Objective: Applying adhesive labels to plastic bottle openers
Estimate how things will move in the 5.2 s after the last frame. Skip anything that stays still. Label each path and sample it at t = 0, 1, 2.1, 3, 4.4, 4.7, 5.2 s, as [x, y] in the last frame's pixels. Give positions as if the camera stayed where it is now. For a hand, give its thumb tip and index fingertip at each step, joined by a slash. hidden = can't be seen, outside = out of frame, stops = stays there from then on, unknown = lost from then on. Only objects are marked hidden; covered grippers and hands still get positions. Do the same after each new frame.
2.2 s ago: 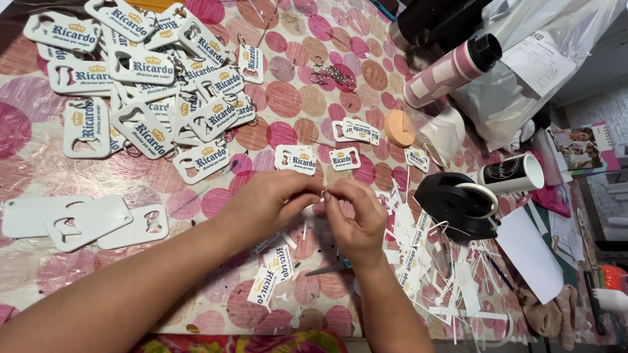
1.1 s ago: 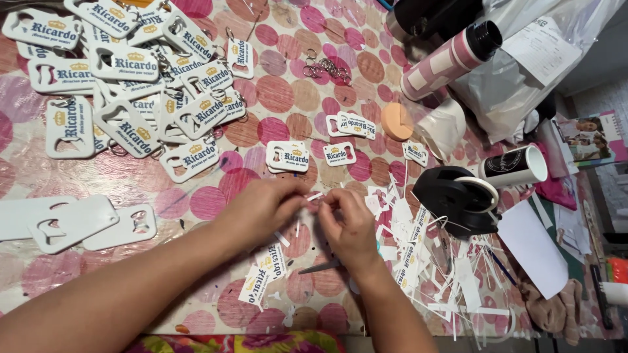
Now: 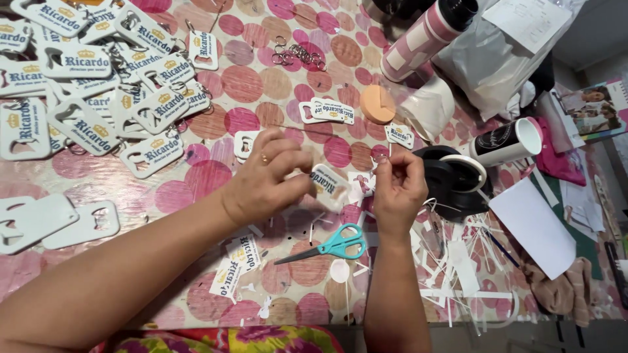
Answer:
small metal key ring: [381, 159] [378, 165] [379, 165] [345, 176] hidden [330, 196] [331, 202]
white Ricardo bottle opener: [328, 185] [257, 145] [338, 139] [315, 179] [306, 192] [298, 185] [296, 192]
left hand: [321, 192]/[305, 187] [244, 142]/[241, 135] [334, 120]/[342, 131] [324, 188]/[322, 186] [307, 198]/[313, 185] [312, 184]/[306, 187] [312, 197]/[298, 197]
right hand: [387, 159]/[389, 164] [389, 165]/[392, 169] [388, 165]/[392, 170] [353, 175]/[355, 179] [327, 186]/[324, 192] [343, 205]/[326, 205] [349, 209]/[327, 215]

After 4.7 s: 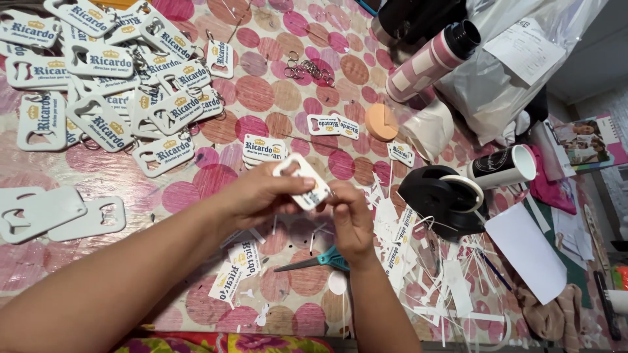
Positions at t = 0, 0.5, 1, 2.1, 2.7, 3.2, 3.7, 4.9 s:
white Ricardo bottle opener: [301, 181] [299, 187] [288, 190] hidden [104, 79] stops
white Ricardo bottle opener: [341, 126] [341, 126] [341, 126] [330, 117] [293, 147] [284, 150] [280, 147] [262, 144]
left hand: [314, 184]/[307, 187] [313, 195]/[299, 195] [302, 202]/[291, 202] [127, 66]/[105, 50] [261, 150]/[277, 133] [266, 160]/[276, 141] [265, 157]/[273, 146] [252, 148]/[242, 115]
right hand: [343, 204]/[326, 205] [348, 209]/[326, 215] [326, 215]/[318, 219] [341, 114]/[337, 117] [307, 140]/[296, 137] [294, 141]/[284, 140] [295, 165]/[293, 126] [278, 168]/[284, 125]

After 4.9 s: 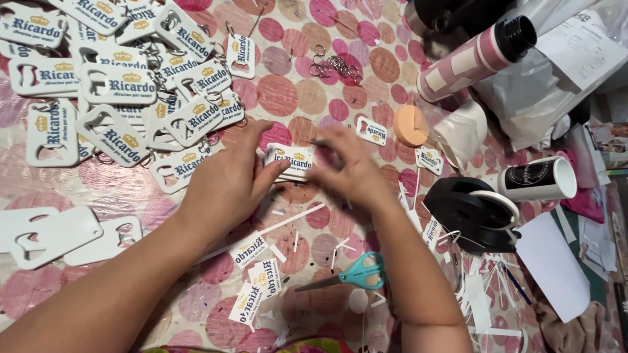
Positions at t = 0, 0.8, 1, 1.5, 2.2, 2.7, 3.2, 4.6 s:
white Ricardo bottle opener: [290, 159] [334, 166] [319, 174] [310, 162] [288, 157] [351, 107] [352, 115] [352, 115]
small stack of Ricardo bottle openers: [289, 168] [289, 168] [289, 168] [289, 165] [289, 163] [350, 112] [351, 121] [351, 121]
blank white bottle opener: [104, 240] [104, 240] [104, 240] [104, 240] [104, 240] [104, 240] [104, 240] [164, 251]
left hand: [281, 164]/[270, 126] [293, 172]/[296, 135] [301, 180]/[308, 162] [293, 170]/[295, 156] [253, 125]/[248, 109] [279, 152]/[280, 138] [235, 253]/[235, 256] outside
right hand: [304, 180]/[312, 132] [348, 159]/[334, 154] [336, 165]/[319, 160] [306, 190]/[315, 145] [290, 183]/[286, 135] [342, 130]/[357, 109] [308, 194]/[312, 174] [186, 270]/[167, 232]

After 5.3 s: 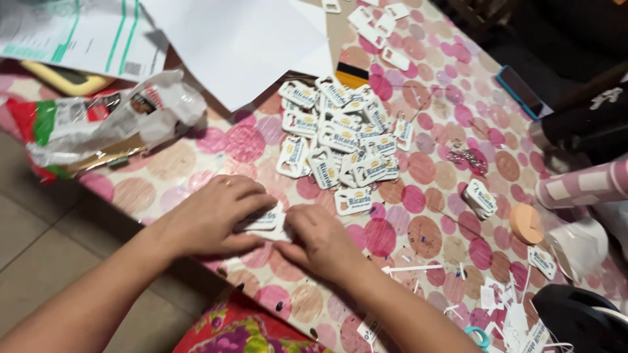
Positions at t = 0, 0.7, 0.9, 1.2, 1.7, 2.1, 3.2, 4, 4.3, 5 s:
white Ricardo bottle opener: [259, 220] hidden hidden hidden hidden [230, 203] stops
blank white bottle opener: [278, 230] [260, 210] stops
white Ricardo bottle opener: [395, 58] [395, 58] [392, 59] [407, 58] [412, 64] [382, 186] [422, 237] [445, 246] [443, 253] [432, 256]
left hand: [265, 243]/[273, 203] [258, 230]/[266, 195] [255, 233]/[265, 197] [253, 232]/[265, 196] [254, 238]/[264, 194] [347, 217]/[345, 179] [418, 255]/[418, 259] [438, 262]/[437, 262] [437, 271]/[435, 268] [418, 257]/[412, 251]
right hand: [276, 244]/[286, 228] [400, 72]/[404, 60] [398, 68]/[401, 52] [418, 59]/[415, 63] [423, 76]/[417, 71] [394, 203]/[406, 188] [423, 244]/[452, 249] [446, 261]/[465, 271] [449, 266]/[466, 283] [445, 278]/[447, 283]

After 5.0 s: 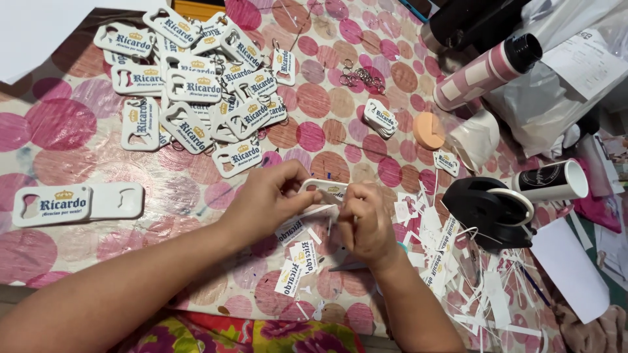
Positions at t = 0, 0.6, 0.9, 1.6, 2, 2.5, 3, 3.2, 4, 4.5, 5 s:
white Ricardo bottle opener: [326, 191] [324, 189] [327, 187] [328, 180] [326, 177] [321, 173] [287, 150] [228, 230] [131, 253] stops
small white label transfer paper: [332, 199] [331, 193] [332, 198] [336, 202] [334, 204] [329, 205] [363, 194] [372, 187] [397, 171] [403, 179] [403, 179]
left hand: [314, 196]/[308, 191] [315, 195]/[311, 190] [313, 196]/[310, 186] [314, 189]/[313, 177] [311, 185]/[311, 176] [306, 177]/[305, 172] [270, 152]/[267, 150] [217, 232]/[219, 223] [120, 207]/[102, 178] outside outside
right hand: [344, 209]/[347, 213] [334, 194]/[344, 177] [340, 195]/[339, 197] [343, 208]/[337, 213] [338, 214]/[335, 217] [332, 214]/[329, 217] [375, 198]/[375, 200] [402, 183]/[406, 179] [406, 167]/[408, 162] [407, 180]/[412, 173] [416, 181]/[426, 175]

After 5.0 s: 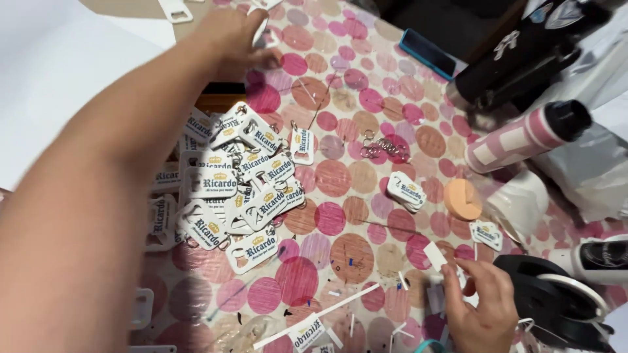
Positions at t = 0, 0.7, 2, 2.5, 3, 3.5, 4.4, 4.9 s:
white Ricardo bottle opener: [260, 32] [375, 293] [385, 302] [381, 296] [378, 269] [384, 323] [296, 333] outside
small white label transfer paper: hidden hidden hidden [379, 319] [392, 315] [409, 294] [462, 255] hidden
left hand: [283, 61]/[266, 19] [364, 284]/[379, 271] [377, 311]/[382, 300] [357, 282]/[374, 285] [350, 274]/[366, 267] [367, 311]/[372, 296] [279, 332]/[279, 299] outside/[187, 351]
right hand: [449, 265]/[460, 261] [367, 320]/[376, 313] [391, 310]/[400, 328] [397, 322]/[400, 335] [396, 324]/[384, 329] [426, 301]/[421, 305] [472, 260]/[475, 254] [451, 215]/[465, 206]

